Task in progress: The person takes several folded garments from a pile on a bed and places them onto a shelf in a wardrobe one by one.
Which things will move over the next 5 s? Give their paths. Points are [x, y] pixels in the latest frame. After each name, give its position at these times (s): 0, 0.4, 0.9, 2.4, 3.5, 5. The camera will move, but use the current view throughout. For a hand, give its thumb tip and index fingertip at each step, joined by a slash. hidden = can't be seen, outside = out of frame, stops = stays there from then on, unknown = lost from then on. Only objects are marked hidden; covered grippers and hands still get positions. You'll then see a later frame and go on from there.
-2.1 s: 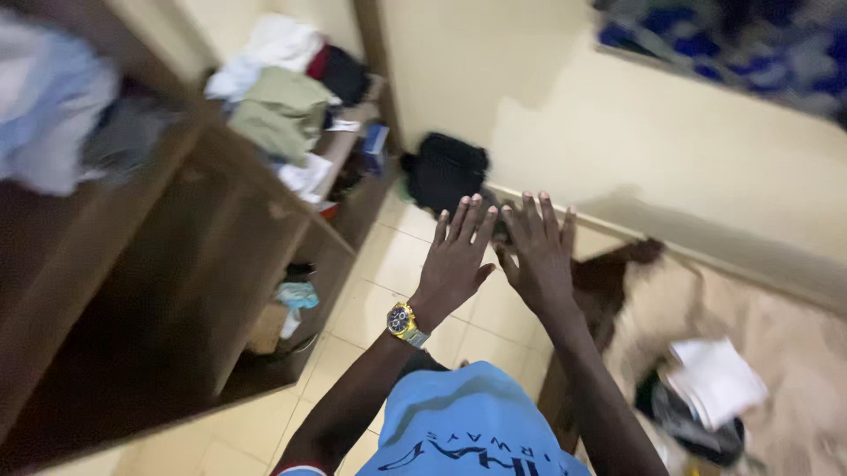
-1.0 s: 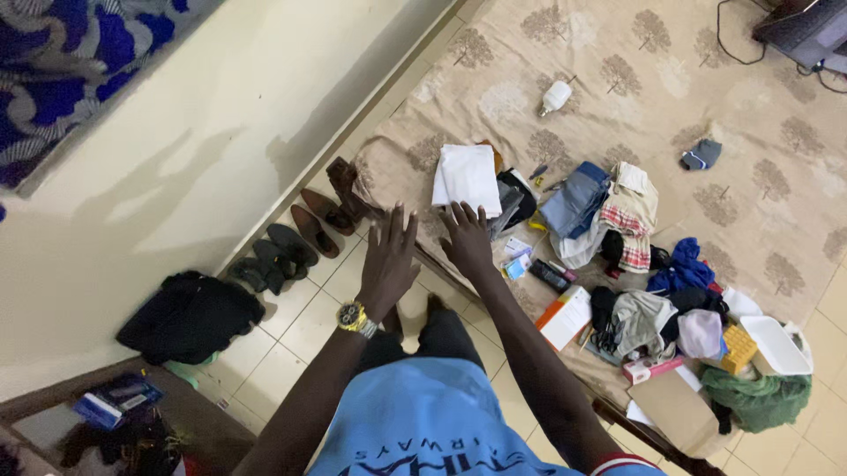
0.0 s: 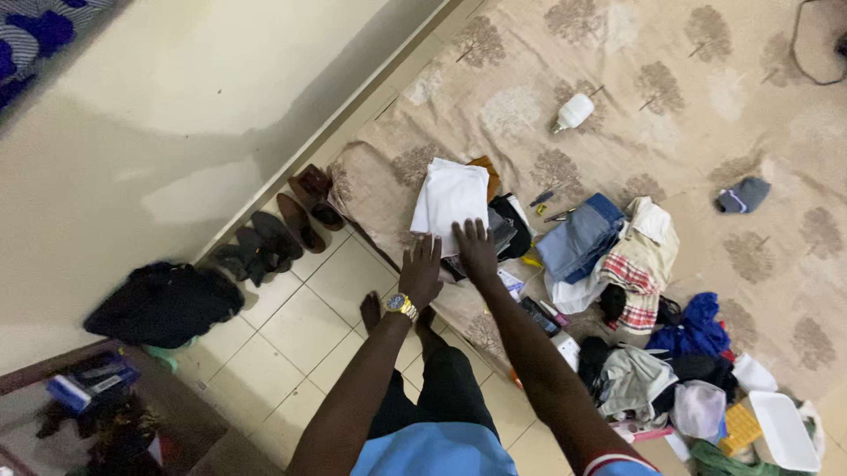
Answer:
white shorts with blue and yellow waistband stripes: [453, 201] [458, 195] [459, 235] [371, 265] [406, 288] [368, 282]
left hand: [441, 285]/[436, 242] [434, 282]/[410, 231] [428, 262]/[373, 220] [274, 292]/[285, 294] [349, 401]/[287, 343] [246, 356]/[246, 334]
right hand: [458, 249]/[458, 224] [517, 223]/[516, 214] [528, 285]/[520, 263] [439, 320]/[443, 295] [411, 343]/[373, 322] [382, 307]/[383, 295]

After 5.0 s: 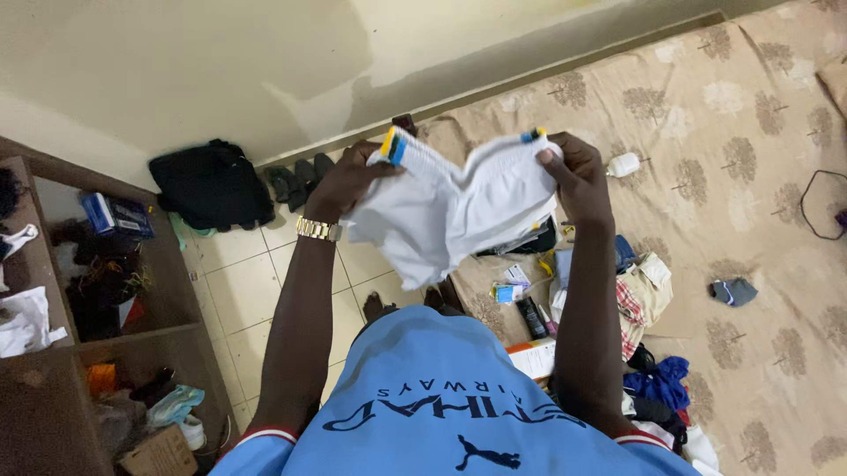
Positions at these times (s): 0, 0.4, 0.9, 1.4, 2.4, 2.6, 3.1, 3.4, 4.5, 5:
white shorts with blue and yellow waistband stripes: [450, 205] [454, 245] [445, 208] [430, 240] [314, 345] [281, 360] [230, 404] [185, 411] [56, 461] outside
left hand: [400, 170]/[398, 161] [466, 210]/[477, 146] [419, 158]/[404, 141] [392, 235]/[334, 173] [228, 330]/[237, 315] [212, 377]/[233, 349] [223, 412]/[226, 412] [227, 386]/[228, 379] [65, 471]/[58, 467] outside
right hand: [539, 150]/[535, 151] [457, 183]/[447, 146] [495, 224]/[490, 194] [461, 201]/[473, 153] [360, 286]/[340, 244] [310, 304]/[294, 256] [279, 352]/[259, 320] [244, 347]/[192, 338] [135, 392]/[101, 392] outside

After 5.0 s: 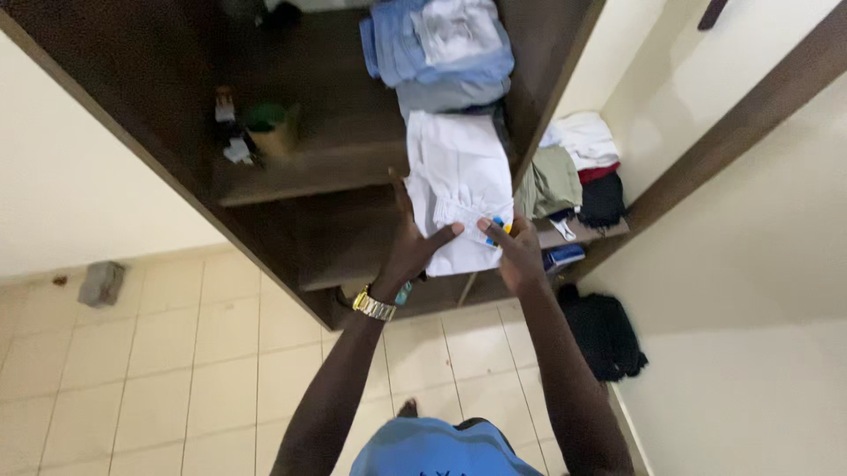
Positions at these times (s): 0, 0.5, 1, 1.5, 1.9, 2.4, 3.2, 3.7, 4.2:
white shorts with blue and yellow waistband stripes: [459, 189] [455, 7] outside [452, 9] [463, 2] outside hidden hidden hidden
left hand: [461, 228]/[388, 171] [475, 75]/outside [447, 61]/[436, 1] [484, 26]/[475, 2] [486, 6]/outside [497, 217]/[522, 179] outside outside outside
right hand: [482, 223]/[485, 206] [490, 39]/[482, 28] [461, 45]/[474, 4] [461, 46]/[477, 10] [461, 85]/[488, 50] [496, 221]/[525, 186] outside outside outside

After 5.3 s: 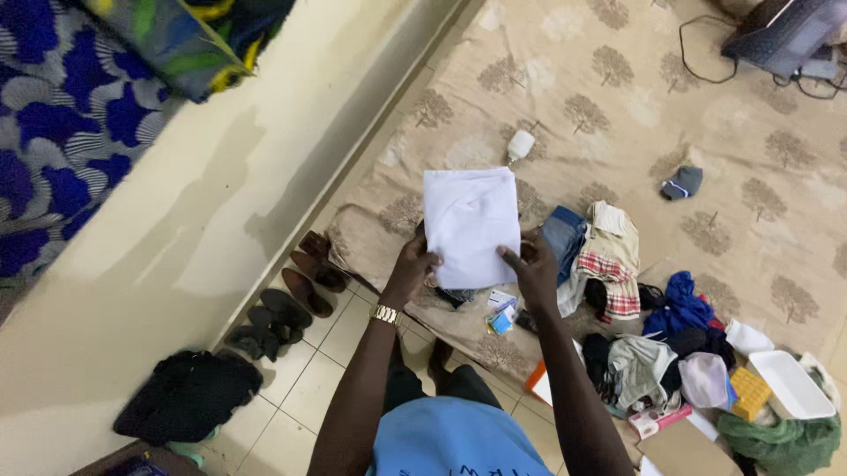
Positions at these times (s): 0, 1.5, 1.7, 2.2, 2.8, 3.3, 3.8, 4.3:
folded white shirt with red plaid trim: [471, 227] [455, 238] [456, 235] [456, 246] [504, 248] [476, 245] [464, 248] [451, 234]
left hand: [437, 259]/[442, 238] [442, 223]/[453, 203] [440, 218]/[452, 200] [442, 231]/[460, 219] [432, 262]/[448, 262] [454, 251]/[481, 244] [427, 238]/[459, 228] [410, 233]/[447, 221]
right hand: [501, 251]/[512, 239] [440, 301]/[433, 249] [437, 317]/[447, 248] [461, 278]/[470, 244] [542, 255]/[554, 218] [442, 347]/[431, 313] [466, 279]/[476, 236] [426, 322]/[417, 257]

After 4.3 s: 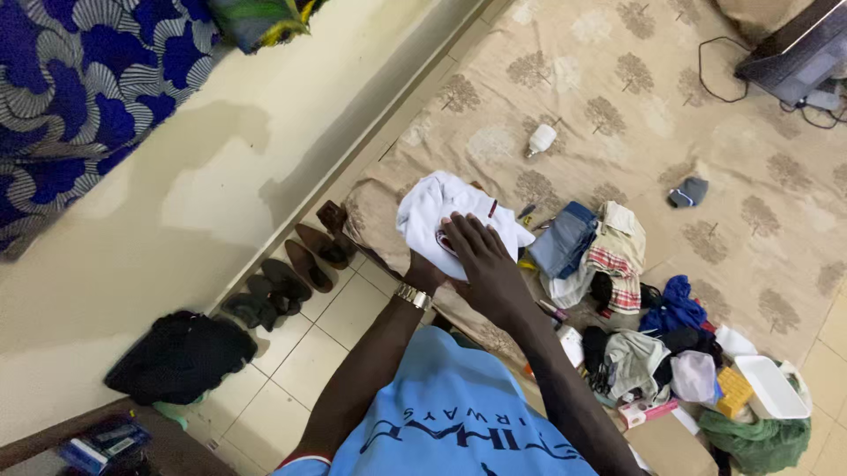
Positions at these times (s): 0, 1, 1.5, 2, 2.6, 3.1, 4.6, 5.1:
folded white shirt with red plaid trim: [457, 222] [466, 257] [424, 271] [360, 342] [297, 473] outside hidden hidden
left hand: [428, 211]/[463, 203] [444, 258]/[444, 237] [406, 329]/[398, 295] [358, 409]/[334, 376] outside outside unknown
right hand: [448, 290]/[446, 225] [499, 247]/[490, 225] [447, 264]/[446, 232] [385, 334]/[367, 297] [302, 449]/[290, 422] outside unknown

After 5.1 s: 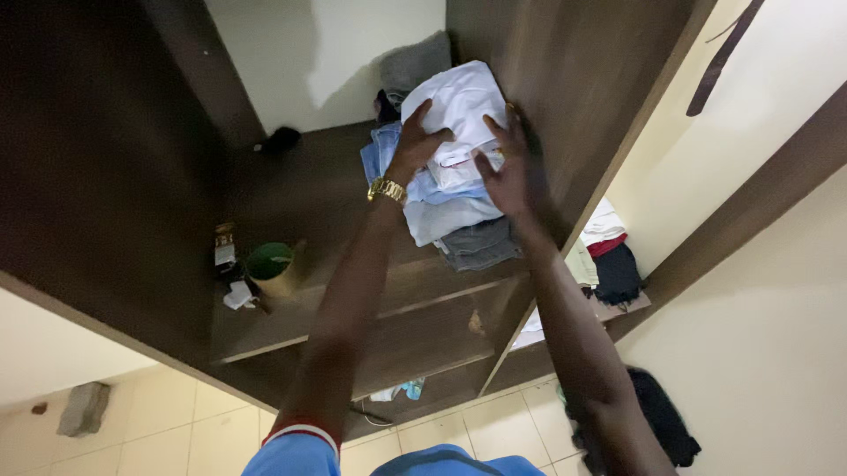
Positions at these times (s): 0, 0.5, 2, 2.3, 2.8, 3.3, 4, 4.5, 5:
left hand: [458, 134]/[431, 94] [485, 121]/[467, 83] outside/[648, 436] outside outside outside outside outside outside
right hand: [478, 149]/[490, 114] [471, 163]/[481, 118] outside/[650, 446] outside outside outside outside outside outside

